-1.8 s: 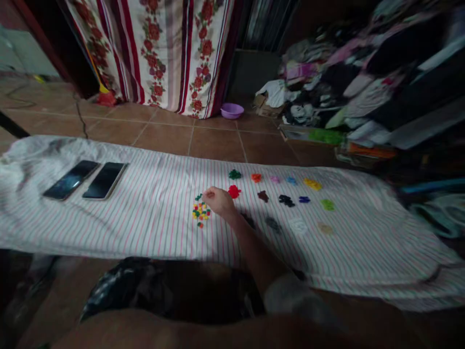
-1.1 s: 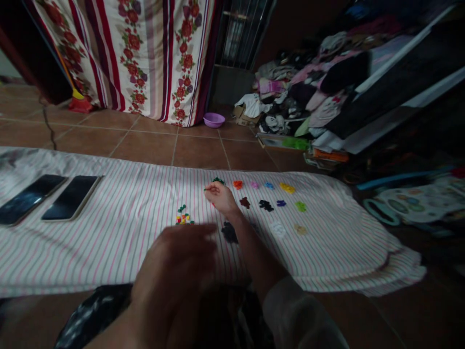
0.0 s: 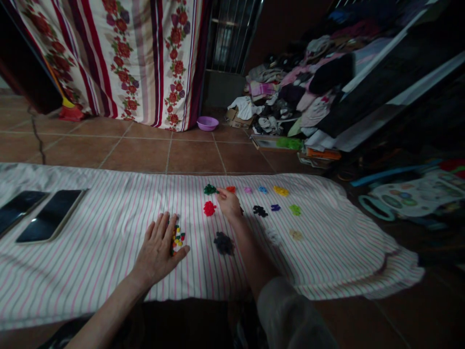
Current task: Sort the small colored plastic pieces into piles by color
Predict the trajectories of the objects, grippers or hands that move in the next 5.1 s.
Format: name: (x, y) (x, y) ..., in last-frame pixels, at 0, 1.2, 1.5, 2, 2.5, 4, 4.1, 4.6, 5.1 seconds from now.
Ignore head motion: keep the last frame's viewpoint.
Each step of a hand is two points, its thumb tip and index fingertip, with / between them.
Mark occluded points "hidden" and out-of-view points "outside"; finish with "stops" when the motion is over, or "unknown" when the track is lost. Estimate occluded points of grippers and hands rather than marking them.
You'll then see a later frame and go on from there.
left hand: (186, 247)/(176, 216) (182, 244)/(173, 215) (179, 240)/(170, 212) (180, 240)/(171, 213) (163, 228)/(161, 209) (170, 222)/(178, 220) (171, 220)/(177, 219) (173, 218)/(177, 220) (173, 217)/(175, 224)

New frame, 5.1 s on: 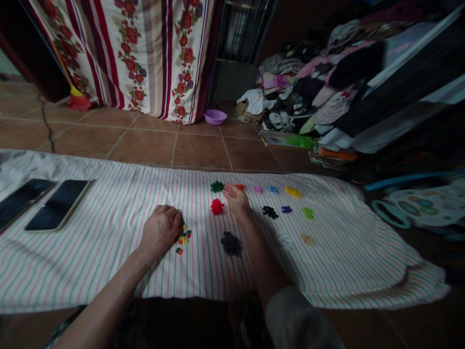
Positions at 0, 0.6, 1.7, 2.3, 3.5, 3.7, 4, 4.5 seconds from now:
small green plastic piece: hidden hidden (183, 208) (182, 211) (183, 214) (189, 204) (224, 180) (225, 187)
left hand: (179, 214)/(181, 221) (179, 215)/(181, 222) (181, 207)/(181, 208) (172, 212)/(181, 210) unknown
right hand: (225, 193)/(223, 185) (229, 194)/(223, 184) (184, 211)/(179, 210) (184, 215)/(178, 214) (188, 216)/(180, 216) (195, 208)/(188, 205) (227, 182)/(223, 178) (229, 190)/(222, 184)

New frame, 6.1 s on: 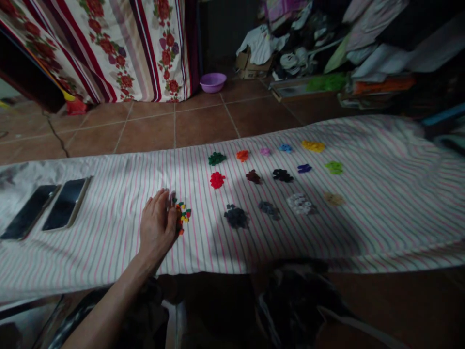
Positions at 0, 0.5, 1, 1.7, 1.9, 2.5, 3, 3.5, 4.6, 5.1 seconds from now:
small green plastic piece: hidden hidden hidden (183, 206) (182, 204) (225, 156) (227, 157) hidden hidden hidden
left hand: (173, 209)/(171, 193) (171, 209)/(168, 193) (170, 209)/(167, 192) (193, 233)/(175, 192) (195, 228)/(178, 190) (191, 217)/(193, 202) (190, 216)/(193, 202) (190, 216)/(193, 202) (172, 209)/(164, 184) (170, 209)/(166, 183)

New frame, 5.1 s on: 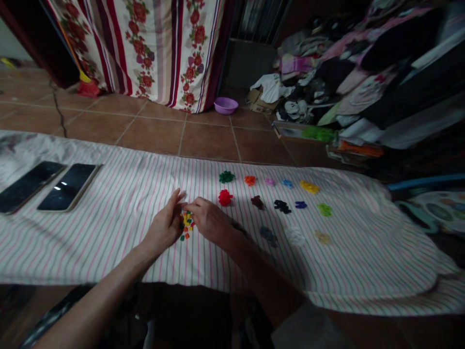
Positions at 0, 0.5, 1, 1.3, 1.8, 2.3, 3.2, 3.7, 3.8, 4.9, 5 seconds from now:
small green plastic piece: (183, 210) (189, 210) (200, 193) (224, 176) (234, 181) hidden hidden hidden hidden hidden hidden
small green plastic piece: hidden hidden hidden hidden hidden hidden hidden (184, 209) (184, 209) (193, 196) (199, 191)
left hand: (177, 215)/(180, 189) (178, 208)/(185, 188) (185, 197)/(192, 193) stops
right hand: (194, 212)/(184, 213) (193, 213)/(188, 214) (208, 195)/(199, 196) (228, 182)/(223, 177) (234, 185)/(232, 177) (235, 186)/(233, 177) (232, 185)/(231, 177) (211, 194)/(205, 191) (202, 200)/(193, 200) (199, 199)/(190, 198) (205, 194)/(196, 192)

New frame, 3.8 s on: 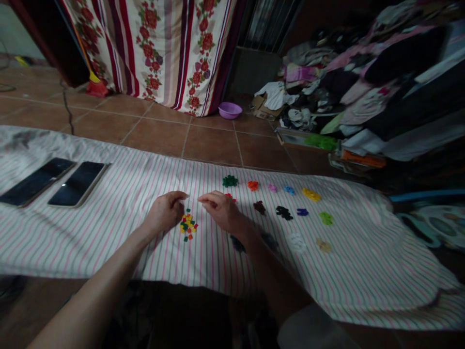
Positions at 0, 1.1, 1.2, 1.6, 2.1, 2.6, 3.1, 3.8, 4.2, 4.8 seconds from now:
small green plastic piece: (188, 210) (197, 198) (203, 194) (235, 182) (238, 187) (235, 187) hidden hidden hidden hidden
left hand: (179, 201)/(186, 198) (180, 200)/(186, 198) (181, 200)/(188, 197) (182, 199)/(189, 197) (184, 198)/(190, 196) (184, 199)/(190, 196) (184, 199)/(190, 196) (183, 208)/(193, 206) (180, 216)/(192, 212) (181, 215)/(193, 213)
right hand: (206, 203)/(197, 201) (203, 201)/(194, 199) (208, 197)/(200, 194) (234, 182)/(234, 179) (238, 191)/(234, 185) (237, 191)/(234, 185) (237, 190)/(234, 185) (203, 218)/(197, 221) (198, 222)/(192, 223) (196, 223)/(195, 224)

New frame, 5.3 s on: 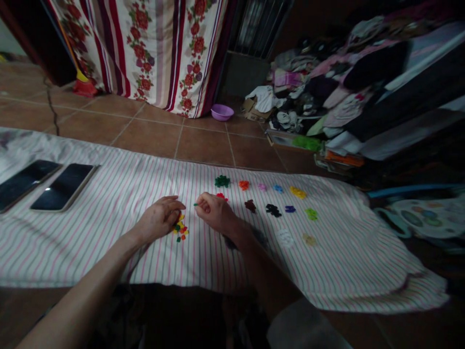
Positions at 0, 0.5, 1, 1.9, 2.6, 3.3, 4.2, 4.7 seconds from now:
small green plastic piece: (195, 205) (228, 187) (230, 186) (229, 185) hidden hidden hidden hidden
right hand: (199, 208)/(200, 208) (227, 188)/(229, 187) (231, 188)/(232, 187) (231, 189)/(228, 185) (232, 188)/(227, 185) (228, 188)/(225, 184) (181, 230)/(176, 228) (185, 223)/(181, 221)

